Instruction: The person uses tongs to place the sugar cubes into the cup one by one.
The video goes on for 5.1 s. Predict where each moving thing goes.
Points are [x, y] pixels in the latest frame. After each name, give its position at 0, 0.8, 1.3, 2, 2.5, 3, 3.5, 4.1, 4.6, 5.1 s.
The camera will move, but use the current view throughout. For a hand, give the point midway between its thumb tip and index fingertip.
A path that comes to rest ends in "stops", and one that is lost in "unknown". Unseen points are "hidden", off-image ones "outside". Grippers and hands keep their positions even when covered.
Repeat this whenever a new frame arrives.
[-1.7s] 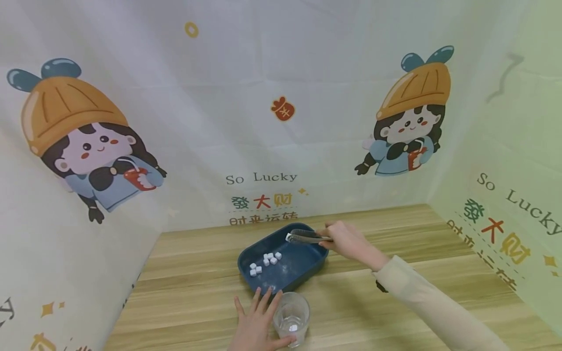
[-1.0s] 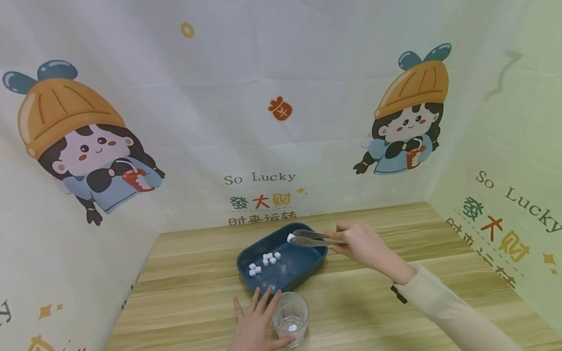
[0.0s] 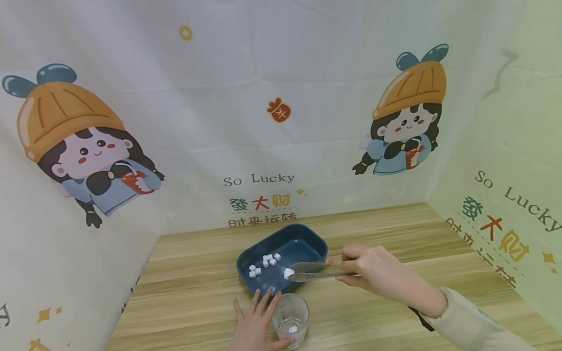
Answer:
metal tongs: [320, 271] [315, 294] [311, 295] [311, 294] [315, 286] [316, 269] [317, 258] [315, 247] [312, 240] [308, 236]
white sugar cube: [289, 273] [289, 301] [285, 325] stops
right hand: [322, 264] [318, 284] [315, 285] [315, 285] [316, 278] [317, 263] [319, 253] [315, 244] [311, 238] [307, 234]

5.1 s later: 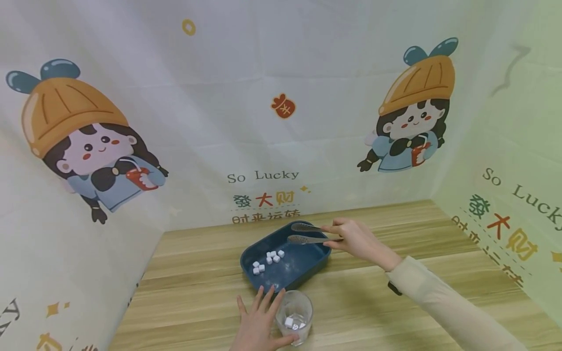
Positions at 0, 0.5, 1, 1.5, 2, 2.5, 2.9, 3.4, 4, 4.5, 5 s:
metal tongs: [313, 234] [307, 236] [306, 237] [303, 240] [300, 243] [298, 246] stops
right hand: [312, 232] [304, 234] [303, 235] [299, 238] [297, 240] stops

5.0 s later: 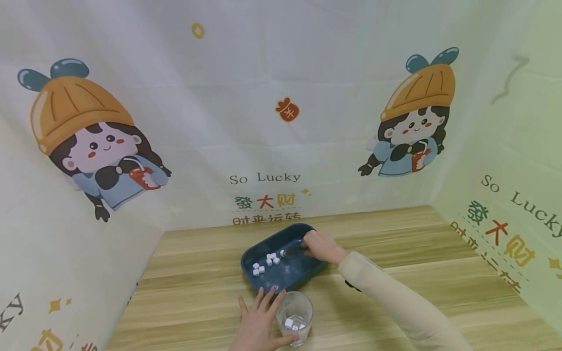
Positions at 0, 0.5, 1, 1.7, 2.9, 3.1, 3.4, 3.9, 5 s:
metal tongs: [297, 249] [300, 248] [304, 248] [311, 247] [322, 239] [325, 242] [328, 249] [327, 269] [319, 290]
white sugar cube: [283, 253] [282, 251] [281, 249] [291, 256] [295, 246] [296, 249] [298, 256] [298, 279] [294, 327]
right hand: [296, 245] [299, 246] [301, 245] [308, 244] [323, 237] [327, 239] [331, 245] [330, 263] [321, 282]

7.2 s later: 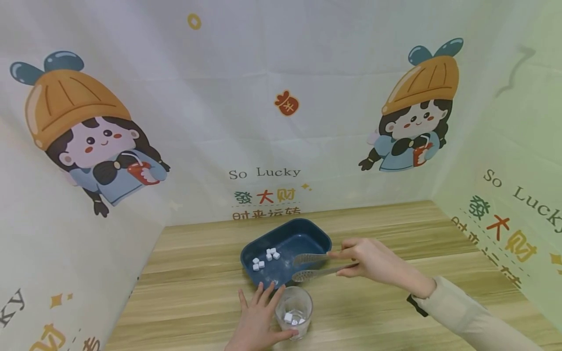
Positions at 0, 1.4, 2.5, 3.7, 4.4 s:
metal tongs: [323, 265] [312, 243] [299, 241] [291, 249] [289, 253]
right hand: [322, 259] [307, 240] [295, 237] [289, 244] [287, 246]

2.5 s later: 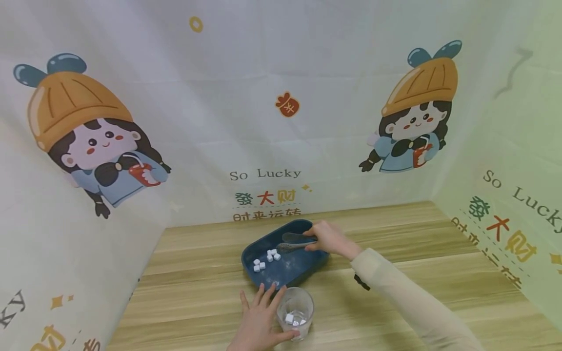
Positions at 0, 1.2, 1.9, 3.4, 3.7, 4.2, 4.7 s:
metal tongs: [299, 242] [292, 249] [289, 254] [293, 253] [295, 255] [302, 254] [311, 246]
white sugar cube: [278, 256] [278, 256] [276, 257] [277, 258] [277, 259] [281, 256] [286, 247]
right hand: [296, 238] [290, 245] [288, 247] [291, 248] [294, 251] [300, 250] [307, 242]

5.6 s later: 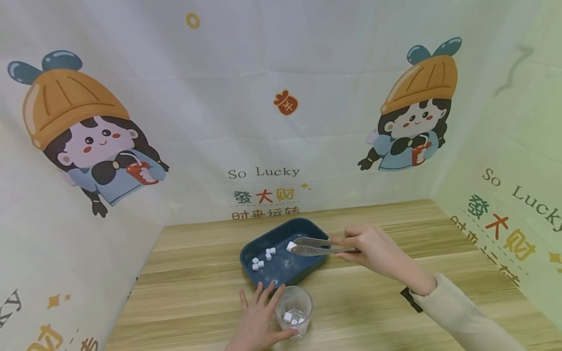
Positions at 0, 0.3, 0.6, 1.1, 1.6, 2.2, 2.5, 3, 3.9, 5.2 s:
metal tongs: [322, 247] [328, 255] [332, 267] [331, 282] [328, 287] [326, 285] [327, 285] [327, 284] [327, 270] [315, 240]
white sugar cube: [291, 247] [294, 255] [296, 267] [297, 284] [295, 291] [293, 292] [292, 317] stops
right hand: [323, 244] [329, 252] [331, 262] [330, 276] [327, 281] [327, 279] [327, 278] [326, 278] [326, 264] [312, 237]

